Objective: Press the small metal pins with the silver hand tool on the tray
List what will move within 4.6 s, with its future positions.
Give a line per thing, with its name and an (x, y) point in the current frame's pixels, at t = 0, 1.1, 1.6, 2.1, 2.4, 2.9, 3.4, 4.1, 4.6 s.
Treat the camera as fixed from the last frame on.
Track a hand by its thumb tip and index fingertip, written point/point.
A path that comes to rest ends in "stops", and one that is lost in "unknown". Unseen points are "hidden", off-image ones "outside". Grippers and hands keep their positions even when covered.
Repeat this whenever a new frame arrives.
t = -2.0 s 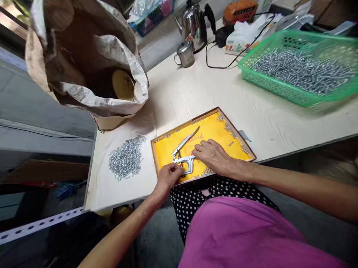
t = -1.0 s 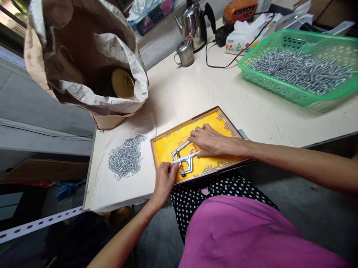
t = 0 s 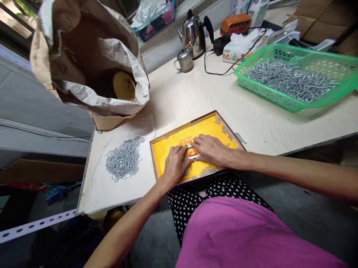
silver hand press pliers: (189, 154) (181, 157) (181, 150) (173, 159) (176, 159) (179, 158) (181, 157) (180, 157) (188, 155)
left hand: (193, 158)/(189, 148) (173, 162)/(173, 167) (193, 162)/(193, 162) (143, 158)/(147, 158) (141, 161)/(144, 163) (180, 167)/(178, 172) (182, 168)/(177, 176) (183, 171)/(177, 180) (192, 162)/(188, 143)
right hand: (195, 156)/(194, 150) (193, 159)/(193, 161) (196, 143)/(190, 144) (188, 157)/(192, 155) (192, 160)/(194, 162) (192, 157)/(194, 161) (193, 158)/(193, 161) (191, 162)/(184, 145) (194, 160)/(189, 146)

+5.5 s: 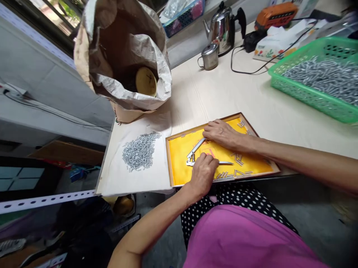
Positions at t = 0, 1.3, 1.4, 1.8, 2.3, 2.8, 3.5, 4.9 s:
silver hand press pliers: (197, 152) (197, 159) (196, 165) (196, 165) (196, 165) (196, 165) (192, 169) (200, 158)
left hand: (220, 166)/(219, 166) (156, 150)/(155, 152) (160, 149)/(158, 151) (176, 152)/(174, 153) (182, 157)/(180, 159) (169, 161)/(168, 162) (163, 167)/(162, 165) (195, 170)/(189, 178)
right hand: (206, 137)/(208, 140) (208, 138)/(207, 141) (204, 138)/(203, 138) (171, 149)/(171, 154) (176, 154)/(177, 156) (164, 157)/(165, 158) (187, 158)/(192, 161) (213, 162)/(211, 165)

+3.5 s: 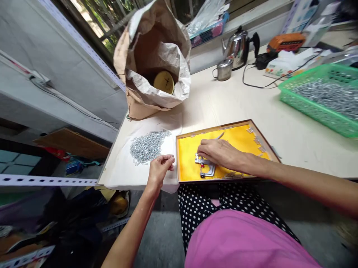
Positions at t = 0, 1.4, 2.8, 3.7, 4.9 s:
silver hand press pliers: (206, 162) (213, 154) (221, 157) (209, 157) (211, 146)
left hand: (176, 159)/(174, 159) (206, 167)/(198, 175) (224, 165)/(219, 146) (170, 155)/(167, 159) (190, 162)/(193, 164)
right hand: (200, 153)/(204, 157) (224, 161)/(221, 164) (219, 165)/(217, 149) (222, 165)/(221, 160) (220, 151)/(222, 155)

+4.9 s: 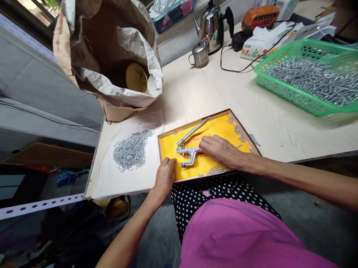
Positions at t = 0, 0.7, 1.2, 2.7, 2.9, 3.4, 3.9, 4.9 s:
silver hand press pliers: (189, 147) (186, 150) (186, 151) (192, 153) (193, 153) (192, 152) (186, 155) (188, 145)
left hand: (174, 163)/(177, 164) (183, 159)/(179, 165) (186, 161)/(179, 168) (197, 163)/(192, 142) (197, 160)/(193, 148) (195, 160)/(191, 148) (183, 169)/(179, 175) (201, 168)/(202, 158)
right hand: (200, 149)/(203, 152) (196, 151)/(197, 153) (197, 152)/(198, 155) (200, 160)/(193, 143) (201, 156)/(198, 149) (200, 158)/(196, 150) (199, 154)/(198, 156) (203, 150)/(205, 152)

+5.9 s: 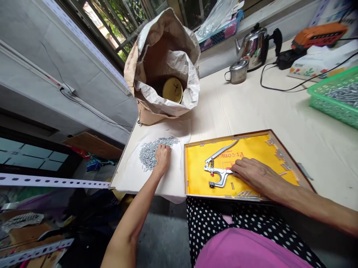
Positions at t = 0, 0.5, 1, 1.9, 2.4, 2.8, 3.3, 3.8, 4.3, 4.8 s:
silver hand press pliers: (218, 166) (224, 166) (222, 168) (222, 170) (222, 170) (222, 170) (220, 170) (224, 170) (228, 168) (221, 164)
left hand: (168, 150)/(169, 151) (169, 150)/(170, 153) (171, 149)/(172, 152) (225, 182)/(216, 185) (221, 185)/(215, 187) (222, 186)/(215, 188) (223, 185)/(214, 188) (227, 179)/(223, 158) (229, 173)/(225, 169) (231, 178)/(231, 173)
right hand: (234, 172)/(233, 175) (241, 169)/(240, 172) (241, 174)/(237, 175) (245, 180)/(234, 178) (242, 182)/(233, 177) (243, 180)/(233, 177) (233, 178)/(226, 155) (231, 173)/(224, 157) (233, 166)/(230, 167) (232, 162)/(233, 159)

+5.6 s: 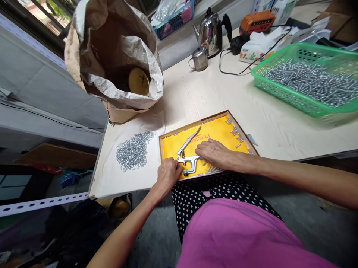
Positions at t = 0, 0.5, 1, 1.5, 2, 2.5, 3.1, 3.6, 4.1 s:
silver hand press pliers: (189, 155) (189, 156) (188, 155) (189, 154) (189, 155) (188, 155) (188, 154) (194, 153) (197, 153)
left hand: (181, 167)/(179, 173) (144, 147)/(145, 150) (143, 147)/(145, 149) (181, 162)/(179, 161) (189, 164)/(184, 171) (190, 166)/(183, 173) (189, 165)/(184, 173) (198, 159)/(194, 143) (199, 158)/(198, 152)
right hand: (200, 155)/(200, 157) (201, 156)/(201, 159) (202, 155)/(201, 159) (202, 156)/(201, 159) (204, 157)/(200, 160) (205, 158)/(198, 160) (199, 158)/(192, 141) (201, 158)/(195, 143) (201, 153)/(199, 152)

